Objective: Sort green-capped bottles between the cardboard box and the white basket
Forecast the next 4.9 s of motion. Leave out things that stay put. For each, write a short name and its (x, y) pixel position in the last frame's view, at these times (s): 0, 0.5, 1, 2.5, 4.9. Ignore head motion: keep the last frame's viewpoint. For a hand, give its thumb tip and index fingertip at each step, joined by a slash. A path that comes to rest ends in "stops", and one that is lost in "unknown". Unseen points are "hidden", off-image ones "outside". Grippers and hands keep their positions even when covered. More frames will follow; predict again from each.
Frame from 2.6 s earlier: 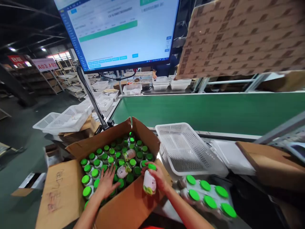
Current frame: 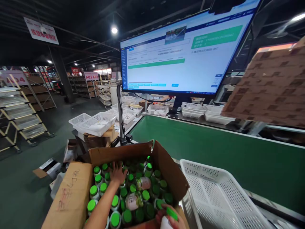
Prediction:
green-capped bottle with pale pink label: hidden (168, 228) outside outside outside
left hand: (126, 170)/(121, 163) (106, 175)/(106, 167) (122, 179)/(122, 170) (154, 184)/(147, 174) (136, 190)/(134, 189)

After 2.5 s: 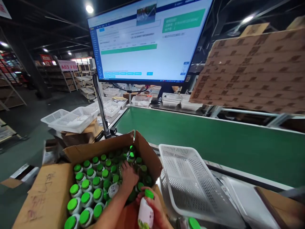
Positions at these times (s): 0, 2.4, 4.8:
green-capped bottle with pale pink label: (146, 210) (145, 210) outside
left hand: (137, 169)/(131, 162) (120, 178)/(119, 177) (151, 208)/(143, 192)
right hand: (147, 199)/(142, 189) (147, 197)/(142, 188) (149, 222)/(146, 212)

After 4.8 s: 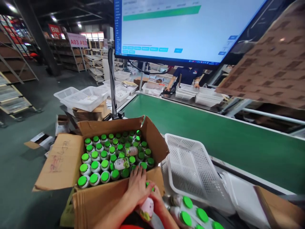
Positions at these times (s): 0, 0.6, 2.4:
green-capped bottle with pale pink label: (147, 205) (147, 201) outside
left hand: (150, 183)/(144, 170) (119, 184)/(114, 175) (131, 162)/(132, 159)
right hand: (148, 193)/(146, 186) (147, 191)/(143, 183) outside/(201, 215)

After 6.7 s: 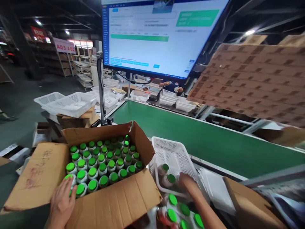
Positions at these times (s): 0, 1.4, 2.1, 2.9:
left hand: (75, 188)/(75, 179) (61, 196)/(67, 184) (78, 191)/(80, 188) (78, 189)/(80, 188)

